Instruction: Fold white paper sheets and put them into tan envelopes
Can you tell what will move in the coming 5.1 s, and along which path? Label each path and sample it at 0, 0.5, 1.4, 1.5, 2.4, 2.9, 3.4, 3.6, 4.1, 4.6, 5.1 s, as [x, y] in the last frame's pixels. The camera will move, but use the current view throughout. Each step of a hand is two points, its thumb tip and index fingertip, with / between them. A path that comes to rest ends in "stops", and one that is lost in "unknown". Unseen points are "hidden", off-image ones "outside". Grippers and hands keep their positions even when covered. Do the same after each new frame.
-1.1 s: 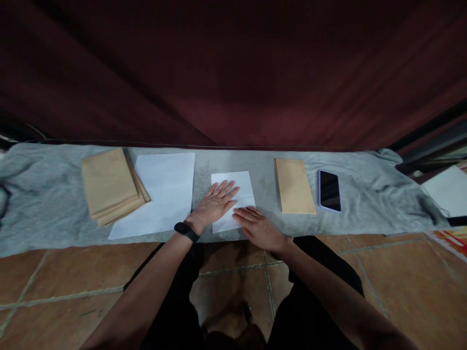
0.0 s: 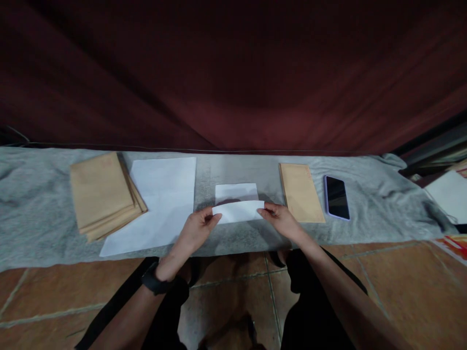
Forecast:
left hand: [220, 215]/[219, 220] [219, 206]/[218, 211] [219, 200]/[217, 202] [219, 199]/[217, 201] [219, 194]/[215, 195] [219, 194]/[214, 194] [218, 194]/[214, 194] [218, 194]/[214, 195] [218, 194]/[214, 194] stops
right hand: [260, 210]/[259, 218] [257, 204]/[259, 210] [255, 199]/[260, 203] [255, 198]/[260, 202] [255, 194]/[260, 197] [254, 193]/[259, 194] [256, 194]/[251, 184] [255, 196]/[249, 186] [242, 202]/[245, 187] [241, 202]/[245, 186] [235, 206]/[237, 191]

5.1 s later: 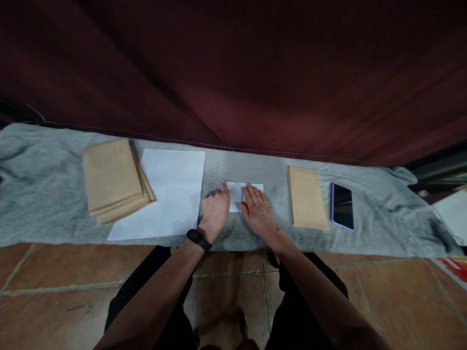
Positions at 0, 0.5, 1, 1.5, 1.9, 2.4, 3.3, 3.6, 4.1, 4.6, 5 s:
left hand: [227, 193]/[223, 187] [225, 193]/[221, 188] [226, 192]/[224, 190] [252, 206]/[244, 187] [245, 203]/[236, 185] [243, 203]/[235, 186] [242, 204]/[239, 187] [245, 207]/[250, 190] [243, 201]/[240, 185] [243, 204]/[244, 189] [243, 207]/[242, 189]
right hand: [241, 205]/[244, 189] [240, 206]/[243, 189] [239, 206]/[243, 189] [245, 206]/[244, 190] [249, 203]/[250, 188] [257, 202]/[260, 187] [249, 205]/[250, 190] [251, 204]/[250, 190] [254, 203]/[258, 187] [251, 205]/[253, 189] [252, 206]/[256, 190]

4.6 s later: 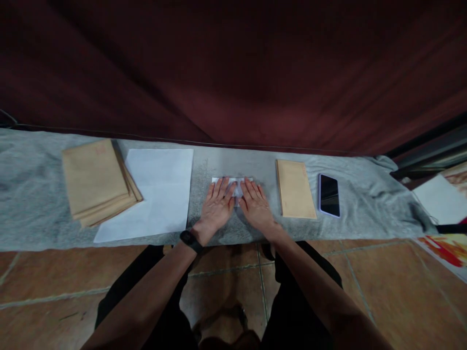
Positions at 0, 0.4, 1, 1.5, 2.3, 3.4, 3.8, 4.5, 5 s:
left hand: [232, 199]/[233, 184] [232, 201]/[231, 184] [234, 208]/[237, 192] [233, 209]/[237, 194] [221, 207]/[231, 198] [227, 196]/[227, 187] [218, 188]/[218, 180] [220, 191]/[227, 180] [242, 207]/[242, 191]
right hand: [240, 199]/[241, 184] [241, 200]/[245, 185] [245, 199]/[248, 184] [238, 204]/[239, 188] [237, 208]/[237, 190] [253, 186]/[251, 185] [252, 194]/[252, 197] [253, 198]/[252, 203] [253, 198]/[253, 203]

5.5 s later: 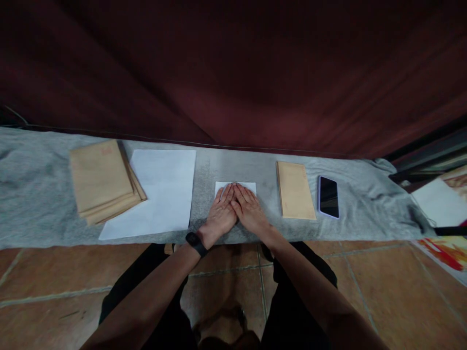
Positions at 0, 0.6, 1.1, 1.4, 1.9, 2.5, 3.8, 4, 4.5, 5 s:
left hand: [236, 205]/[239, 189] [232, 203]/[228, 186] [230, 204]/[223, 188] [230, 205]/[223, 188] [232, 204]/[229, 187] [237, 202]/[232, 186] [231, 203]/[223, 186] [229, 203]/[221, 187] [230, 207]/[228, 190] [241, 219]/[241, 200]
right hand: [234, 202]/[235, 187] [242, 201]/[246, 186] [248, 202]/[253, 187] [248, 202]/[253, 188] [238, 204]/[237, 190] [244, 202]/[246, 187] [247, 204]/[250, 187] [249, 204]/[252, 188] [251, 204]/[253, 188] [254, 204]/[255, 188]

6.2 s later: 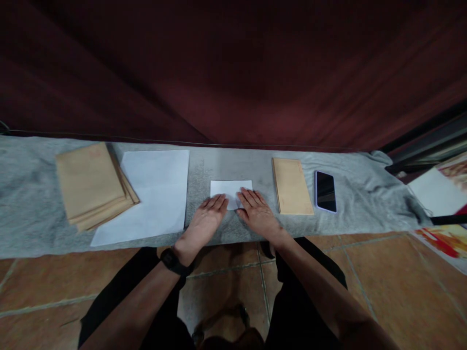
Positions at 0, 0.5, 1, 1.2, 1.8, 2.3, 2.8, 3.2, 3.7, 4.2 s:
folded white paper sheet: [231, 194] [232, 193] [232, 189] [233, 189] [234, 189] [235, 191] [236, 191] [236, 191] [236, 190] [228, 169]
left hand: [221, 212]/[230, 203] [221, 210]/[228, 204] [213, 203]/[219, 196] [213, 201]/[219, 193] [215, 205]/[225, 193] [218, 208]/[226, 197] [240, 195]/[235, 180] [230, 197]/[221, 181] [232, 205]/[233, 193] [229, 187]/[231, 190]
right hand: [239, 211]/[237, 195] [242, 208]/[236, 195] [251, 200]/[243, 192] [255, 196]/[246, 189] [262, 195]/[248, 189] [232, 201]/[231, 187] [236, 200]/[233, 185] [243, 198]/[248, 183] [250, 196]/[252, 183] [255, 182]/[254, 177]

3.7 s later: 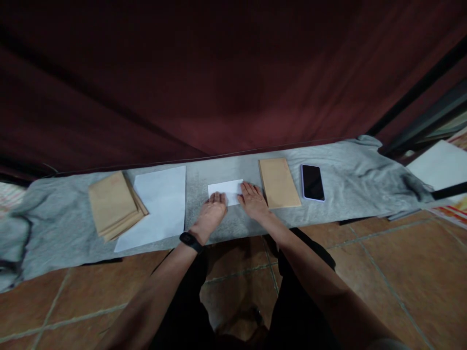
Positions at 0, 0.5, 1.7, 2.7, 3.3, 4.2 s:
folded white paper sheet: [226, 193] [212, 176] [226, 195] stops
left hand: [223, 207]/[224, 196] [215, 190]/[217, 193] [233, 202]/[227, 190] [229, 203]/[227, 190] [228, 203]/[226, 189] [214, 206]/[208, 193]
right hand: [239, 197]/[241, 185] [240, 184]/[242, 180] [245, 195]/[242, 186] [236, 197]/[235, 185] [233, 198]/[232, 187] [241, 197]/[241, 184]

